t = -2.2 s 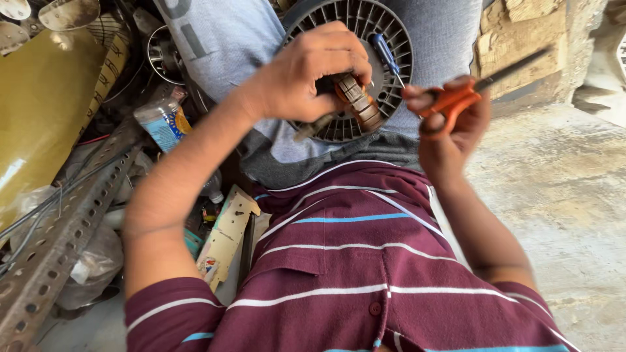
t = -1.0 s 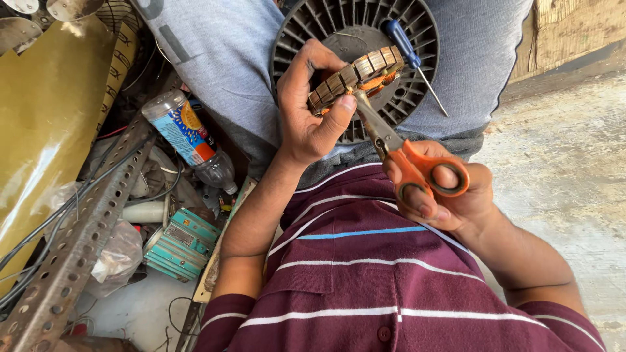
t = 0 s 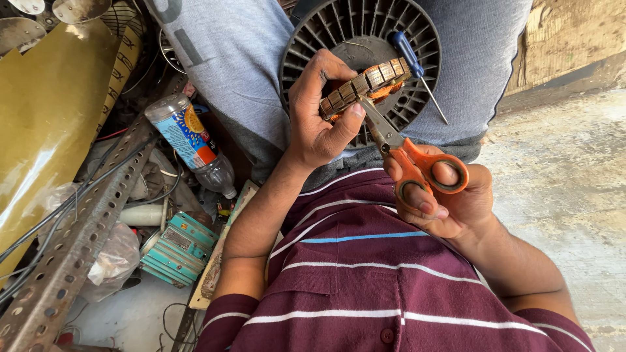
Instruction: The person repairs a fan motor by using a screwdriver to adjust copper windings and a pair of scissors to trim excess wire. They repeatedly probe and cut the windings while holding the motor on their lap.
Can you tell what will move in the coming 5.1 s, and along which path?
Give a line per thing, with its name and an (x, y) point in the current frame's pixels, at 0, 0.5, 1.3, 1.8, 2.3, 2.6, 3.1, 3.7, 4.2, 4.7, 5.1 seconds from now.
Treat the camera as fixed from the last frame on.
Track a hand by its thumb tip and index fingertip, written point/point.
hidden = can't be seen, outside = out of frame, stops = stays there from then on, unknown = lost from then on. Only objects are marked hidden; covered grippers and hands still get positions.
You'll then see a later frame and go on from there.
fan motor stator with copper windings and shaft: (364, 88) (364, 88) (363, 90) (363, 90) (365, 89) (365, 91) (369, 101) (366, 104) (362, 87) (371, 98) (377, 97)
orange-handled scissors: (407, 156) (406, 153) (404, 151) (395, 155) (396, 154) (394, 158) (405, 159) (427, 149) (407, 129) stops
left hand: (356, 106)/(350, 80) (358, 106)/(351, 78) (359, 109)/(352, 82) (353, 107)/(352, 80) (354, 105)/(352, 80) (352, 107)/(351, 85) (362, 119)/(361, 98) (359, 112)/(352, 94) (342, 82)/(341, 68) (353, 76)/(345, 62) (346, 85)/(339, 90)
right hand: (448, 165)/(399, 172) (448, 165)/(399, 169) (448, 161)/(400, 170) (432, 169)/(385, 173) (431, 168)/(393, 175) (425, 175)/(392, 178) (438, 186)/(407, 188) (418, 163)/(430, 137) (409, 149)/(424, 135) (362, 159)/(372, 144) (363, 157)/(373, 149)

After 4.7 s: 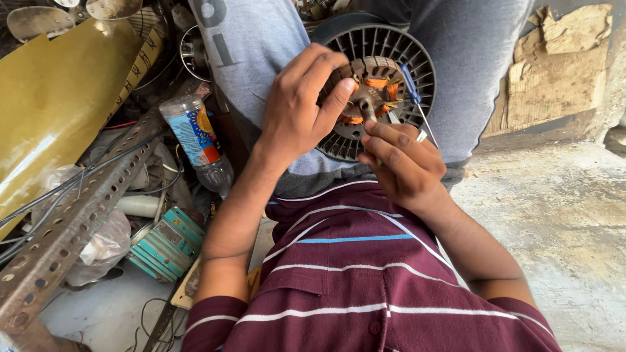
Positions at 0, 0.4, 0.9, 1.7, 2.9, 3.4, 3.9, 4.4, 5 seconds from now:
fan motor stator with copper windings and shaft: (365, 95) (370, 94) (365, 100) (362, 107) (353, 89) (361, 92) stops
blue-handled screwdriver: (415, 97) (415, 97) (415, 97) (415, 97) hidden (456, 113) (447, 109) (433, 182) (399, 202)
left hand: (351, 74)/(344, 64) (344, 80)/(338, 84) (346, 76)/(344, 78) (344, 61)/(312, 64) (348, 99)/(340, 81) (350, 107)/(345, 84) (352, 111)/(347, 89) (362, 112)/(352, 89) (355, 108)/(349, 89)
right hand: (353, 150)/(363, 134) (354, 149)/(364, 140) (354, 155)/(360, 145) (357, 157)/(366, 153) (430, 97)/(438, 96) (416, 105)/(427, 97) (409, 104)/(417, 103) (381, 133)/(404, 137) (360, 129)/(370, 151)

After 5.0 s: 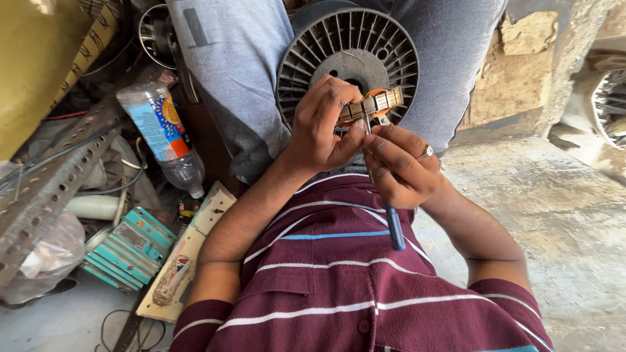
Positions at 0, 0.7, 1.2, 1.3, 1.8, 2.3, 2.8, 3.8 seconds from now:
fan motor stator with copper windings and shaft: (370, 106) (367, 103) (368, 104) (369, 104) (374, 102) (373, 106) (373, 101) (362, 96)
blue-handled screwdriver: (389, 207) (404, 201) (401, 201) (402, 201) (401, 195) (367, 215) (407, 198) (393, 185)
left hand: (362, 117)/(356, 97) (361, 114)/(358, 95) (360, 111)/(358, 94) (360, 112)/(360, 93) (363, 111)/(362, 93) (366, 114)/(364, 94) (367, 116)/(366, 89) (363, 108)/(360, 86)
right hand: (364, 139)/(377, 162) (379, 147)/(393, 158) (377, 152)/(390, 163) (374, 152)/(390, 160) (382, 144)/(392, 152) (366, 161)/(380, 172) (384, 140)/(394, 153) (378, 137)/(388, 148)

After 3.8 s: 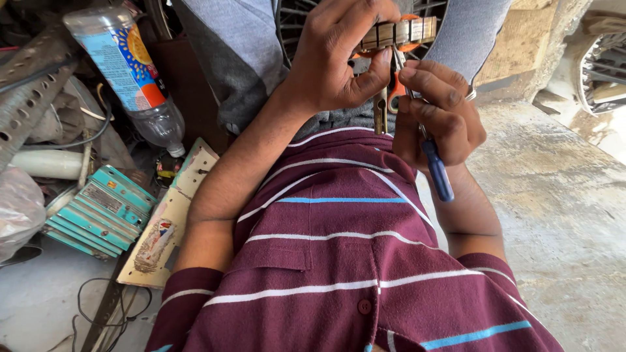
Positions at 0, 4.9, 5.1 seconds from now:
fan motor stator with copper windings and shaft: (391, 36) hidden (387, 62)
blue-handled screwdriver: (429, 149) (555, 111) (566, 37)
right hand: (409, 90)/(420, 104) (506, 84)/(524, 76) (514, 46)/(519, 34)

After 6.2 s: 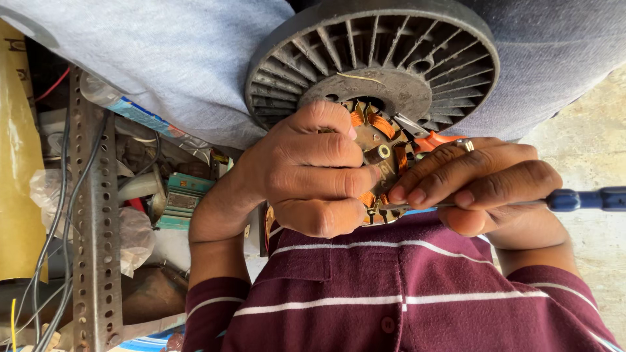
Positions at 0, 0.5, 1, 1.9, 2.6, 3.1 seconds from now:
fan motor stator with copper windings and shaft: (379, 161) (383, 159) (377, 214) (292, 238) (317, 208) (313, 182)
blue-handled screwdriver: (548, 201) (536, 222) (598, 197) (575, 148) (391, 299) (343, 227)
left hand: (371, 191)/(357, 206) (369, 189)/(358, 200) (377, 205)/(388, 202) (321, 235)/(264, 252) (342, 213)/(289, 204) (327, 207)/(316, 183)
right hand: (469, 229)/(476, 191) (421, 232)/(443, 205) (495, 218)/(507, 180) (495, 177)/(497, 144) (344, 260)/(391, 223) (323, 217)/(350, 195)

